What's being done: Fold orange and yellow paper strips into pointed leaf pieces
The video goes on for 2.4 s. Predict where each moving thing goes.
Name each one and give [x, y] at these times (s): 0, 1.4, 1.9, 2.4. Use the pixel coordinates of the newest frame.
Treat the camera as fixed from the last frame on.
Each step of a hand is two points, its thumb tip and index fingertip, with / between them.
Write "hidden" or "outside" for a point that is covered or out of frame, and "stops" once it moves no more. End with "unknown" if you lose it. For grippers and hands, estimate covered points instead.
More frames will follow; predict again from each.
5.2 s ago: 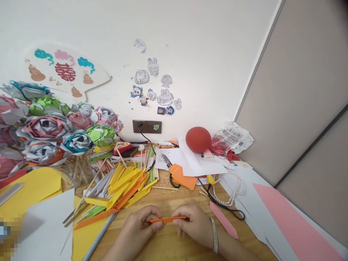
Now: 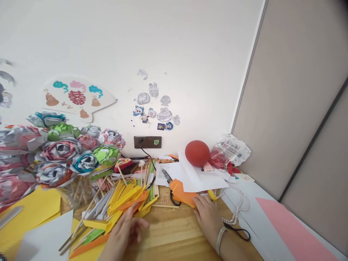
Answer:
wide orange paper strip: [189, 198] [169, 237] [170, 234] [171, 233]
right hand: [199, 209]/[191, 204] [178, 248]/[179, 245] [182, 237]/[179, 243] [183, 230]/[179, 234]

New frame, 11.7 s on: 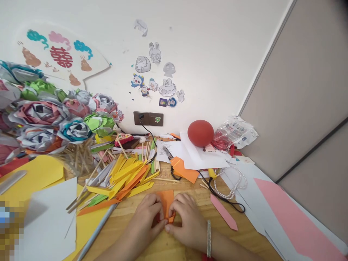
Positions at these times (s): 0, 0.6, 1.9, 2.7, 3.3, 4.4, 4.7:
left hand: [164, 219]/[162, 223] [164, 218]/[161, 223] [152, 202]/[158, 199] [157, 214]/[169, 210] [162, 220]/[164, 226] [166, 213]/[163, 217] [167, 211]/[163, 216]
right hand: [167, 230]/[170, 218] [174, 217]/[174, 217] [168, 231]/[172, 213] [175, 205]/[175, 212] [173, 221]/[174, 221] [173, 211]/[175, 211] [169, 218]/[173, 209]

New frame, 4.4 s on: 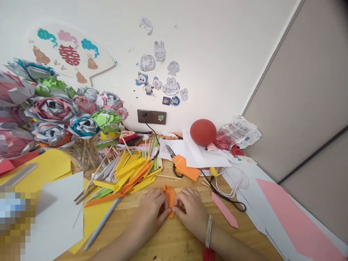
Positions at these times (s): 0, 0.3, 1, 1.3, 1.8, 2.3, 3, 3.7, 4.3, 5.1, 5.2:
left hand: [168, 208]/[165, 212] [169, 207]/[165, 211] [169, 206]/[164, 213] [166, 207]/[165, 211] [168, 206]/[165, 210] [168, 208]/[172, 208] [170, 210]/[172, 211] [153, 198]/[163, 194] [160, 202]/[163, 202] [161, 201]/[160, 207] [160, 201]/[160, 207]
right hand: [174, 207]/[177, 207] [171, 213]/[175, 205] [173, 208]/[175, 206] [175, 205]/[176, 206] [173, 207]/[176, 205] [170, 212]/[175, 204] [180, 200]/[179, 199] [179, 209]/[176, 201] [179, 207]/[179, 205] stops

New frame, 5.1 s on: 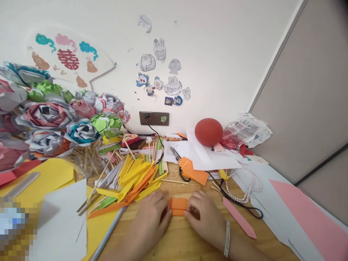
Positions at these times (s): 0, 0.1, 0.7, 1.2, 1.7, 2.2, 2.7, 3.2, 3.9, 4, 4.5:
wide orange paper strip: [178, 207] [178, 208] [179, 208] [176, 200] [183, 208] [181, 214] [179, 215] stops
left hand: [168, 209]/[168, 216] [168, 209]/[168, 216] [163, 211]/[163, 213] [174, 226]/[183, 215] [184, 246]/[187, 226] [173, 222]/[178, 222] [169, 220]/[169, 232] [168, 216]/[170, 224] [165, 218]/[164, 224] [164, 218]/[164, 224] [164, 219]/[167, 226]
right hand: [188, 214]/[189, 216] [188, 213]/[190, 215] [195, 217]/[185, 220] [189, 220]/[183, 223] [194, 212]/[183, 213] [190, 220]/[187, 208] [187, 218]/[190, 219] [188, 213]/[192, 215] [197, 215]/[186, 221] [197, 216]/[186, 221] [188, 214]/[191, 216]

